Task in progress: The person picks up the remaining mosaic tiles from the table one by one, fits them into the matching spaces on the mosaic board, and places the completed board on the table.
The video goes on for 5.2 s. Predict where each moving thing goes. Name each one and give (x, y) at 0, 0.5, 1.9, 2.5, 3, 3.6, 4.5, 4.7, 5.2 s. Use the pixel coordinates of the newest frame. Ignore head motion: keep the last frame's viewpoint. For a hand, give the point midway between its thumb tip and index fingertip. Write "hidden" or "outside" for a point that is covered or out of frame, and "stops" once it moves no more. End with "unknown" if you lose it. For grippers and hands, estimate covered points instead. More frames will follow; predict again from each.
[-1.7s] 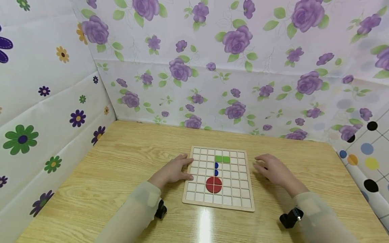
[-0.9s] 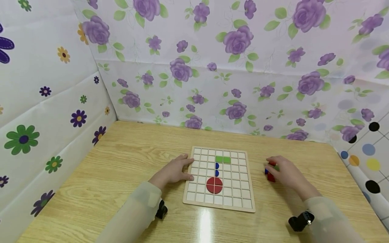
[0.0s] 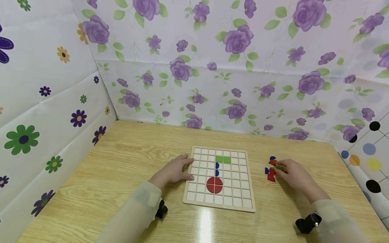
green square tile: (279, 167) (277, 168) (276, 166) (269, 165) (262, 164) (253, 163) (246, 162) (244, 162) (239, 161)
right hand: (271, 166) (272, 169) (273, 168) (266, 165) (259, 164) (251, 162) (244, 161) (242, 161) (238, 159)

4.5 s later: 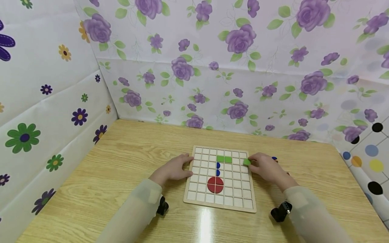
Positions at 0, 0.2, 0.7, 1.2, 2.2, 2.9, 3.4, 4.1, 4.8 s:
green square tile: (247, 162) (245, 162) (241, 161) (238, 160) stops
right hand: (245, 161) (243, 161) (239, 160) (235, 160) (236, 159) (237, 160) (247, 159) (261, 157) (270, 157)

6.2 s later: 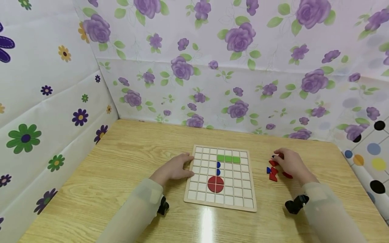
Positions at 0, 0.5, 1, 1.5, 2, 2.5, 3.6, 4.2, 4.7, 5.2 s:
blue semicircle tile: (274, 157) (272, 156) (269, 158) (266, 161) (260, 163) (256, 164) (247, 166) (241, 166) (239, 167) (238, 166)
right hand: (269, 154) (267, 154) (264, 155) (261, 156) (257, 157) (251, 158) (242, 159) (238, 160) (236, 161) (234, 162)

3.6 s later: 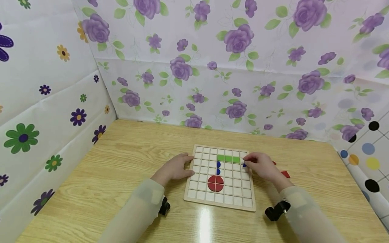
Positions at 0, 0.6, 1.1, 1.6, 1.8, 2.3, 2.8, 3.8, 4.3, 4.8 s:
blue semicircle tile: (245, 165) (240, 166) (238, 166) stops
right hand: (240, 159) (237, 160) (234, 161) (233, 162) (232, 163) (232, 162) (237, 161) (250, 160) (257, 161) (260, 163)

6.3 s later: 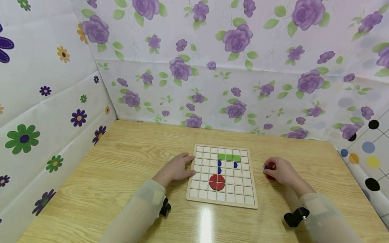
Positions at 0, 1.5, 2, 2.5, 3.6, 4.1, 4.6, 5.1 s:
blue semicircle tile: (266, 168) (261, 170) (257, 170) (251, 170) (244, 171) (240, 172) (238, 172) (237, 173)
right hand: (260, 167) (256, 165) (253, 164) (247, 164) (240, 165) (237, 165) (234, 166) (233, 168)

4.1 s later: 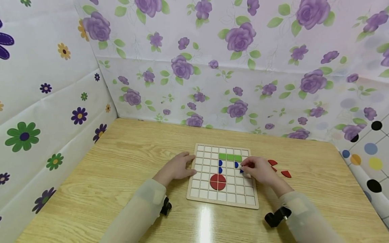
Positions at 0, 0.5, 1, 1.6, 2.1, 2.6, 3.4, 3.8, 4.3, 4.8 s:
right hand: (238, 165) (235, 166) (234, 168) (234, 168) (234, 168) (235, 167) (243, 168) (249, 168) (257, 168) (266, 166)

